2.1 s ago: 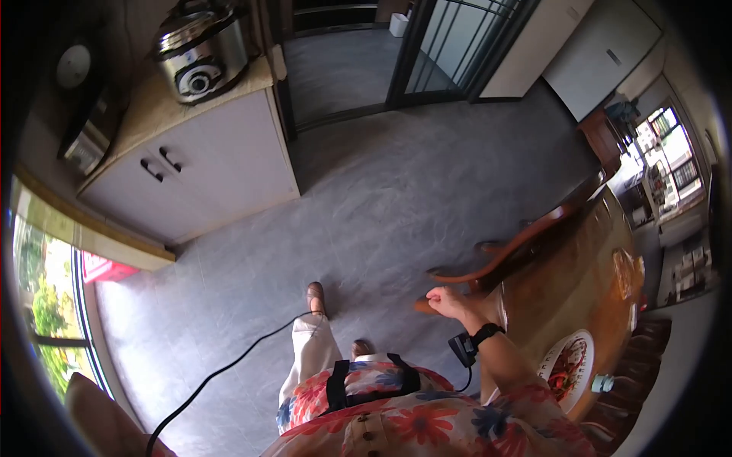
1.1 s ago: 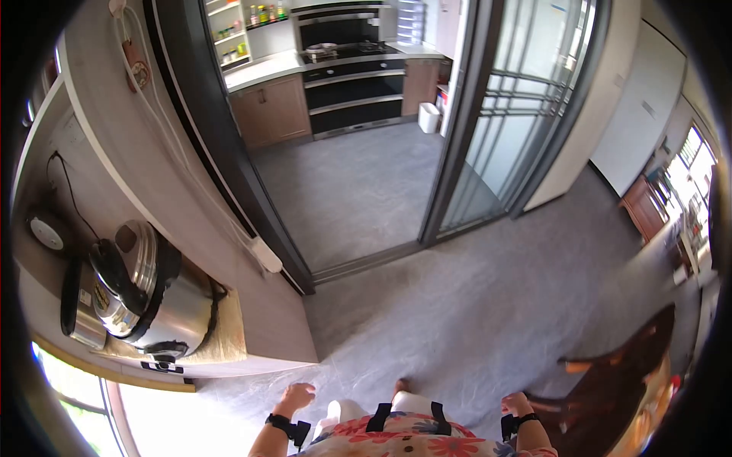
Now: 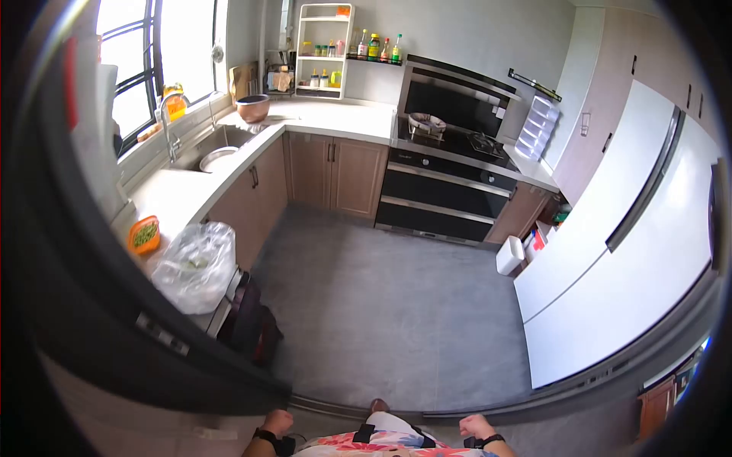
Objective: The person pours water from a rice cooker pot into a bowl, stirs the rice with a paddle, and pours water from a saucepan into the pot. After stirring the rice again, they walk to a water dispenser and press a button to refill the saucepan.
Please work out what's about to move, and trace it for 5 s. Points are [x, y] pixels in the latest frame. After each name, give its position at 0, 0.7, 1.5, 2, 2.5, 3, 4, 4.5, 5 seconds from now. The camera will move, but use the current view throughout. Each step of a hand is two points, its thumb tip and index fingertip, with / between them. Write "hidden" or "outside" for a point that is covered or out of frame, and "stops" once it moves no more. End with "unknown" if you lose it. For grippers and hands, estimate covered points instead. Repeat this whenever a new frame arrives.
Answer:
white rice paddle: hidden [284, 118] [284, 118] [284, 118] [282, 117] [280, 90] [254, 105] stops
left hand: [293, 422]/[292, 420] [294, 326]/[294, 326] [285, 230]/[283, 232] [261, 175]/[260, 176] [255, 130]/[255, 130] [250, 108]/[247, 108] [246, 103]/[239, 107] stops
right hand: [459, 424]/[459, 425] [435, 296]/[435, 297] [358, 166]/[357, 168] [307, 123]/[306, 124] [295, 118]/[290, 116] [287, 94]/[286, 93] [259, 100]/[258, 103] stops

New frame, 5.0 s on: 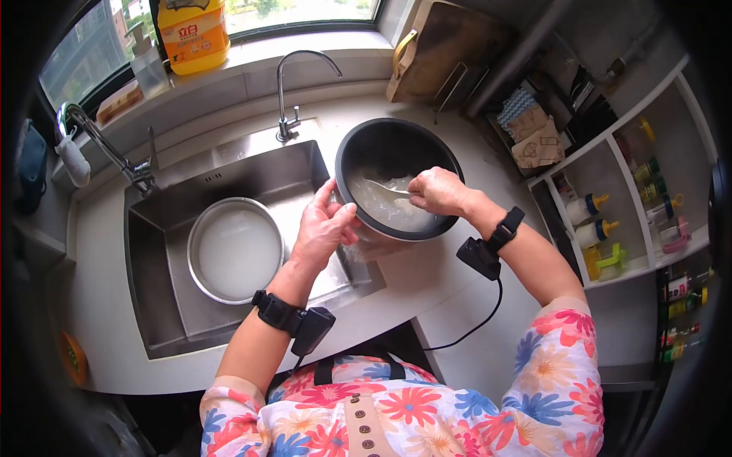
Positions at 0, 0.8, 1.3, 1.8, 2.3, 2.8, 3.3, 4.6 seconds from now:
white rice paddle: [391, 190] [405, 187] [416, 194] [394, 213] [417, 162] [397, 217] [402, 196] [400, 190]
right hand: [417, 198]/[417, 198] [434, 190]/[434, 189] [444, 194]/[440, 197] [424, 211]/[419, 209] [441, 172]/[440, 172] [425, 216]/[418, 212] [431, 197]/[429, 196] [425, 192]/[425, 190]

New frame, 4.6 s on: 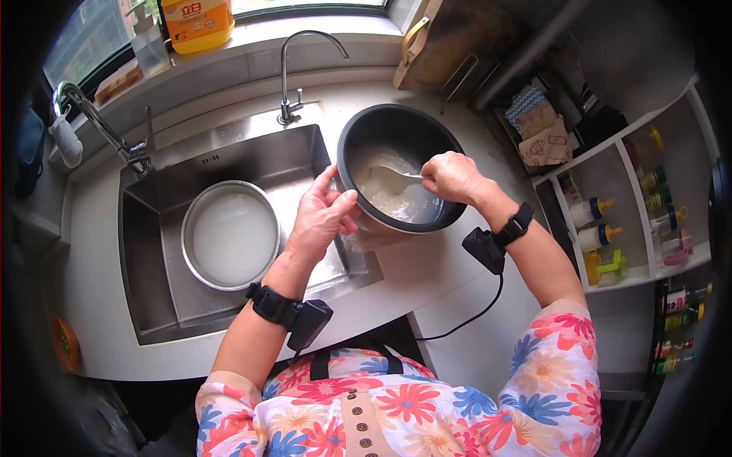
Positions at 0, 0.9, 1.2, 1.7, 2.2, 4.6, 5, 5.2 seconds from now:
white rice paddle: [403, 179] [396, 201] [399, 188] [415, 166] [402, 205] [398, 183] [399, 206] [402, 188]
right hand: [430, 184]/[429, 181] [430, 205]/[422, 201] [428, 192]/[424, 188] [440, 168]/[439, 169] [434, 204]/[426, 201] [426, 189]/[424, 189] [432, 201]/[425, 198] [434, 188]/[432, 188]

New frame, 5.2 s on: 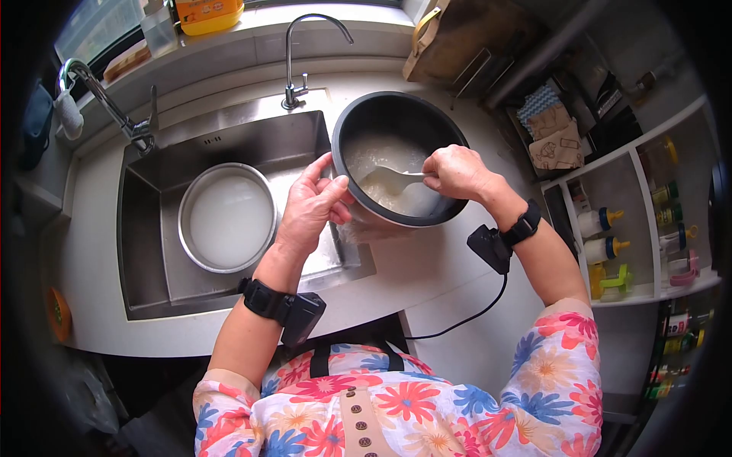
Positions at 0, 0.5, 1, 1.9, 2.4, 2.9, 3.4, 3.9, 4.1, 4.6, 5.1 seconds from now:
white rice paddle: [400, 179] [418, 159] [393, 193] [401, 161] [394, 194] [419, 144] [406, 184] [385, 156] [404, 149] [405, 181] [393, 153]
right hand: [435, 181]/[432, 181] [447, 161]/[445, 160] [428, 193]/[423, 192] [425, 168]/[423, 167] [429, 192]/[423, 188] [448, 154]/[446, 152] [430, 184]/[435, 192] [415, 161]/[415, 171] [431, 157]/[430, 165] [422, 181]/[424, 188] [421, 159]/[421, 168]

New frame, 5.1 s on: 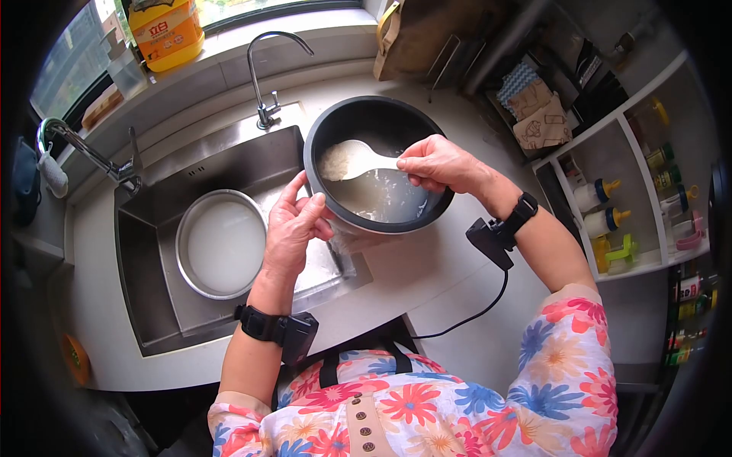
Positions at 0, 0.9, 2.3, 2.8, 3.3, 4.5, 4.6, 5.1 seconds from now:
white rice paddle: [368, 161] [362, 173] [403, 151] [363, 186] [398, 155] [384, 188] [381, 195] [387, 163]
right hand: [397, 163]/[399, 172] [390, 173]/[391, 184] [422, 157]/[423, 157] [386, 184]/[389, 195] [419, 160]/[421, 160] [411, 187]/[411, 188] [410, 194]/[408, 193] [443, 188]/[438, 181]

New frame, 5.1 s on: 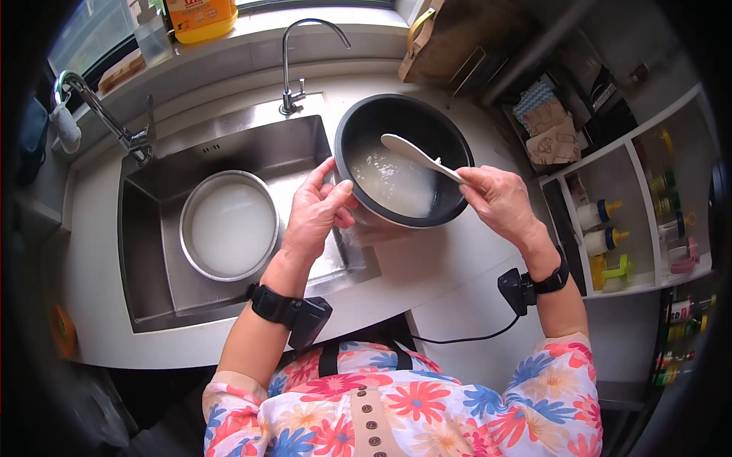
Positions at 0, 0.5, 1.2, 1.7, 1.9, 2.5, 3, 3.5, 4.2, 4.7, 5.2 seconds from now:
white rice paddle: [421, 158] [428, 171] [431, 177] [437, 179] [447, 182] [417, 268] [414, 272] [347, 374] hidden hidden hidden
left hand: [347, 183]/[338, 162] [349, 281]/[358, 252] [389, 319]/[409, 296] [368, 301]/[351, 306] [366, 303]/[349, 309] [353, 317]/[349, 317] [279, 374]/[276, 374] [195, 449]/[195, 449] outside outside unknown
right hand: [465, 189]/[461, 181] [473, 206]/[470, 192] [469, 209]/[465, 197] [475, 214]/[472, 202] [480, 230]/[478, 214] [452, 284]/[446, 271] [449, 288]/[445, 271] [273, 370]/[260, 356] [146, 435]/[143, 431] outside unknown

